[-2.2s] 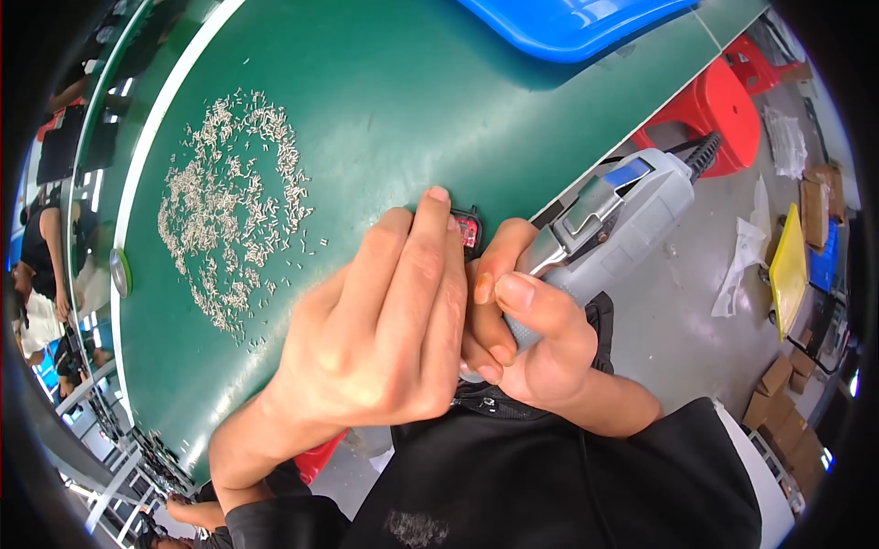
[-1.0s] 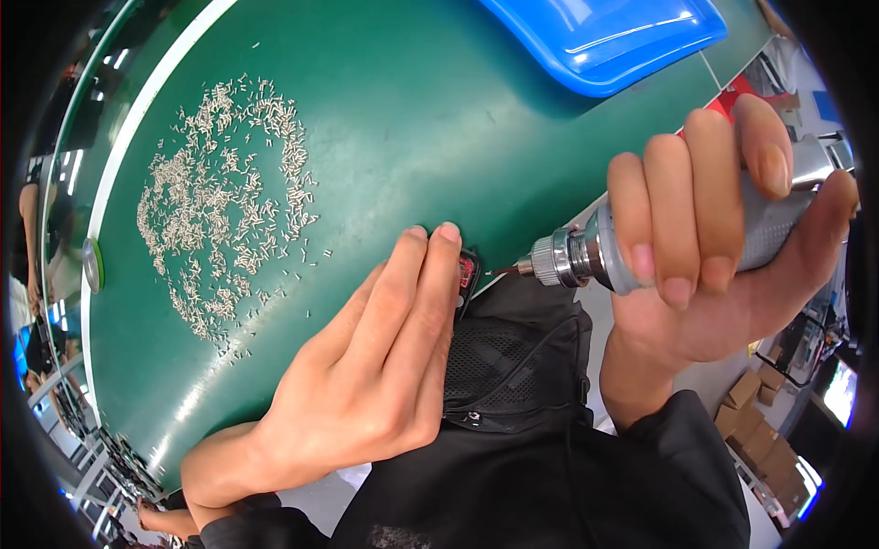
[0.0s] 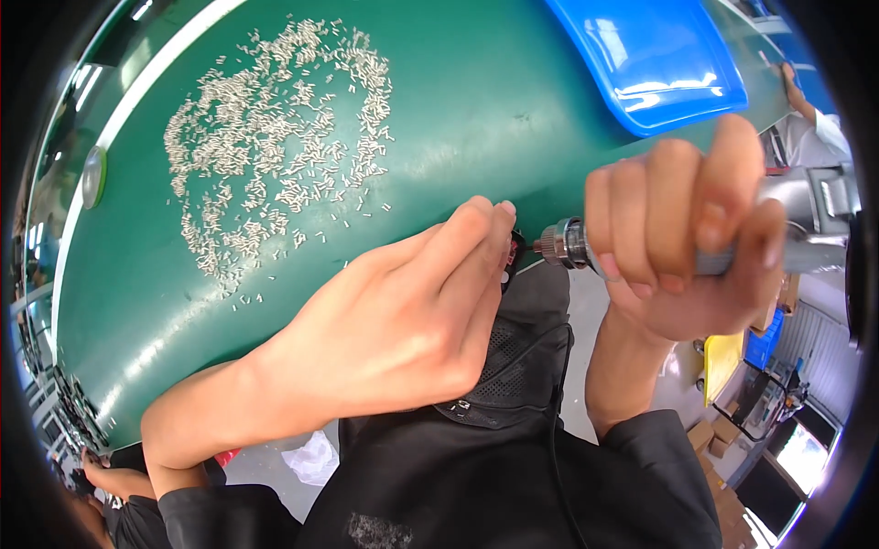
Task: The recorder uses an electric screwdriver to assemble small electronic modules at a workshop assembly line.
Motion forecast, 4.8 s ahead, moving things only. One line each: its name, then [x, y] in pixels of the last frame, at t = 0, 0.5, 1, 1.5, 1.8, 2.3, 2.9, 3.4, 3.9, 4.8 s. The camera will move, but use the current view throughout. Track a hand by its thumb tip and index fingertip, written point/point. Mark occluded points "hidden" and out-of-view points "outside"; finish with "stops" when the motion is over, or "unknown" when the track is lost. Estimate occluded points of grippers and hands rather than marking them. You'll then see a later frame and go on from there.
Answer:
grey electric screwdriver: [707, 233] [754, 229] [655, 198] [658, 205] [671, 225] [704, 351] [711, 358] [718, 318] [665, 210] [713, 163]
small black module with red circuit board: [512, 255] [384, 278] [97, 351] stops
left hand: [446, 277]/[477, 239] [331, 335]/[343, 282] [158, 235]/[148, 210] [168, 247]/[157, 242] [292, 326]/[292, 328] [469, 387]/[475, 375] [491, 367]/[478, 373] [472, 369]/[440, 327] [377, 31]/[384, 26] outside
right hand: [789, 216]/[719, 231] [795, 226]/[768, 222] [685, 160]/[660, 173] [694, 170]/[670, 183] [712, 182]/[691, 196] [793, 318]/[775, 334] [786, 328]/[764, 351] [770, 283]/[750, 295] [672, 179]/[658, 190] [673, 189]/[652, 184]

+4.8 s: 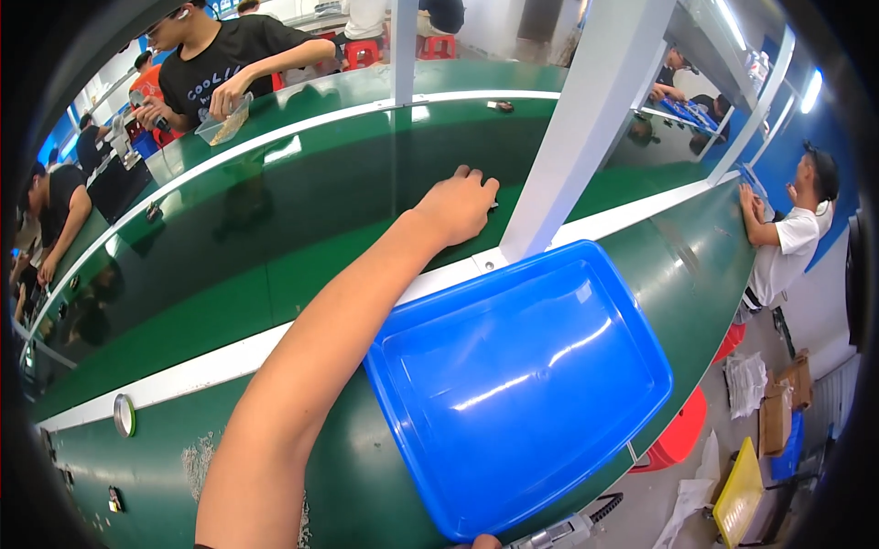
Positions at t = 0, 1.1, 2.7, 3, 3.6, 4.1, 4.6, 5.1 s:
grey electric screwdriver: [552, 537] outside outside outside outside outside outside outside
small black module with red circuit board: [490, 205] outside outside outside outside [172, 531] [128, 511] [128, 511]
left hand: [478, 211]/[490, 187] outside outside outside outside outside/[161, 529] [189, 475]/[186, 466] [181, 459]/[178, 460]

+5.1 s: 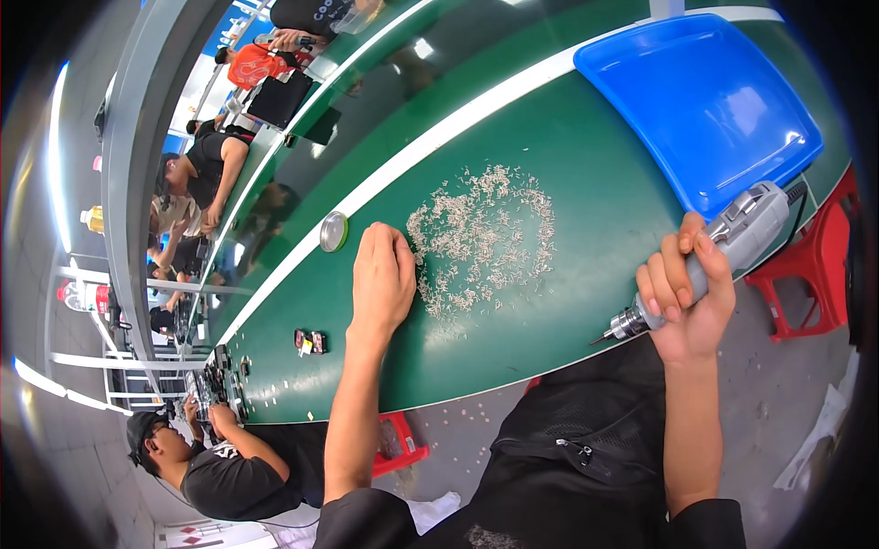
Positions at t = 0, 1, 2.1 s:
grey electric screwdriver: [703, 261] [716, 351] [765, 335]
left hand: [401, 240]/[398, 240] [557, 381]/[571, 389] [608, 371]/[605, 377]
right hand: [705, 234]/[692, 248] [779, 300]/[753, 324] [778, 311]/[761, 323]

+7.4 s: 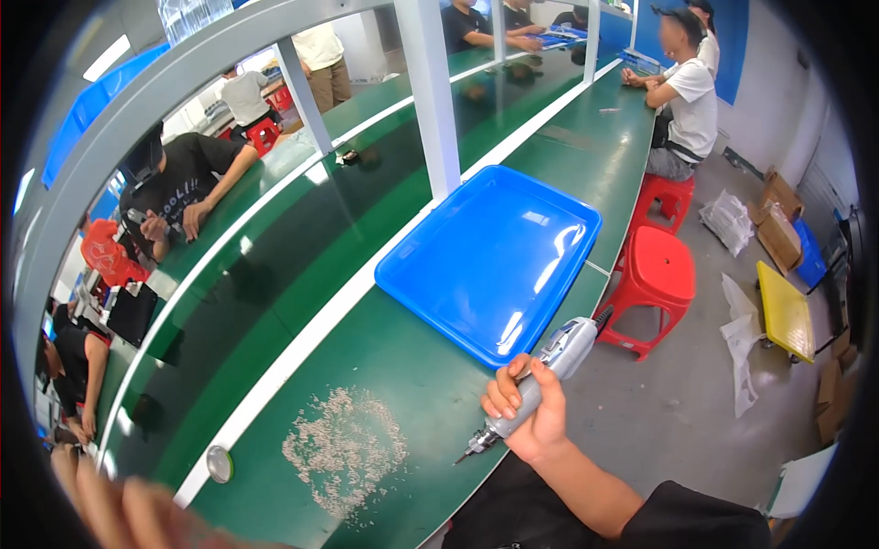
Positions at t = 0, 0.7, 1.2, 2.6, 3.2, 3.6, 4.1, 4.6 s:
grey electric screwdriver: [533, 387] [597, 330] [616, 288] [555, 430] [549, 430] [583, 384] [550, 369] [529, 373]
small black module with yellow-edged battery: [349, 158] [349, 158] [346, 164] [468, 410] [499, 422] [500, 430] [500, 434] [499, 438]
right hand: [541, 359]/[523, 375] [587, 338]/[571, 353] [593, 327]/[579, 345] [554, 428]/[543, 438] [530, 435]/[522, 444] [605, 368]/[589, 393] [581, 322]/[553, 356] [556, 330]/[529, 370]

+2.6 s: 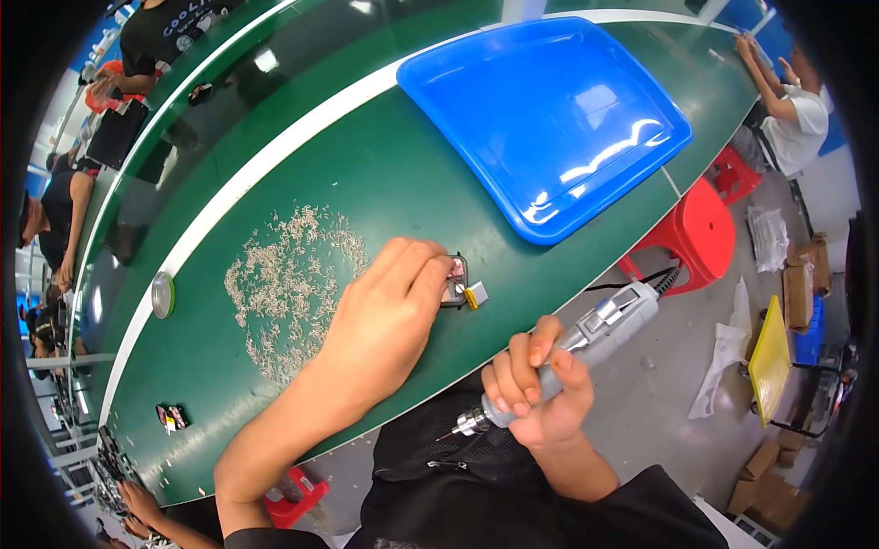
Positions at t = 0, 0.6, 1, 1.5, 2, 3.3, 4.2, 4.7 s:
grey electric screwdriver: [563, 357] [553, 351] [644, 318] [604, 269] [576, 262] [558, 258] [548, 272] [554, 261]
small black module with yellow-edged battery: [457, 281] [493, 314] [490, 325] [489, 332] [486, 337] [161, 423] stops
left hand: [439, 290]/[448, 264] [454, 340]/[472, 305] [455, 351]/[471, 313] [455, 347]/[471, 317] [444, 359]/[462, 320] [202, 408]/[157, 401] [463, 482]/[472, 470] [462, 447]/[497, 422]
right hand: [563, 353]/[542, 360] [527, 348]/[512, 355] [691, 314]/[645, 336] [686, 223]/[621, 253] [658, 211]/[583, 257] [566, 218]/[555, 224] [525, 256]/[520, 261] [548, 235]/[532, 245]

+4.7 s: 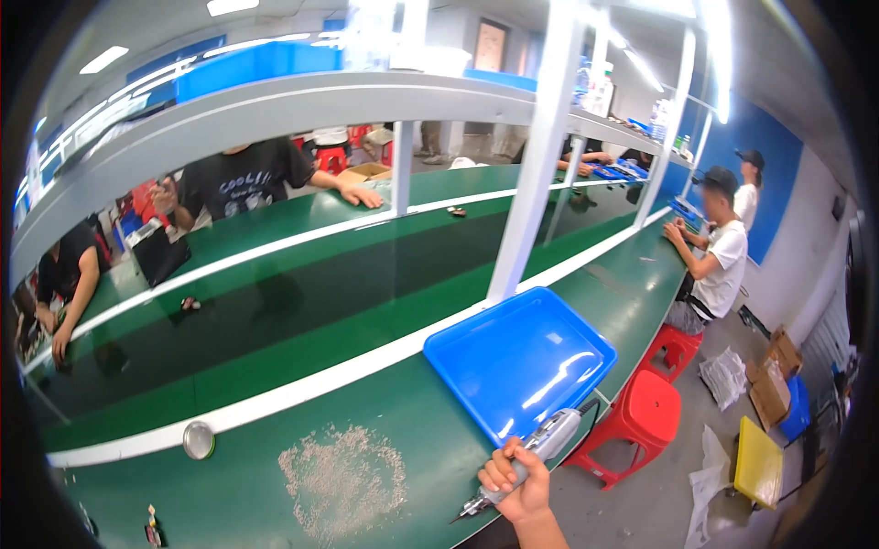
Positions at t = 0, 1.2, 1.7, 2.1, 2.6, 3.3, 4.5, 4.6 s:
grey electric screwdriver: [525, 461] [530, 468] [526, 466] [528, 463] [523, 461] [519, 458] [503, 483] [502, 481]
right hand: [520, 448]/[511, 455] [540, 448]/[530, 454] [531, 451]/[525, 457] [517, 450]/[509, 459] [512, 450]/[510, 458] [523, 441]/[511, 447] [538, 434]/[525, 441] [539, 430]/[526, 438]

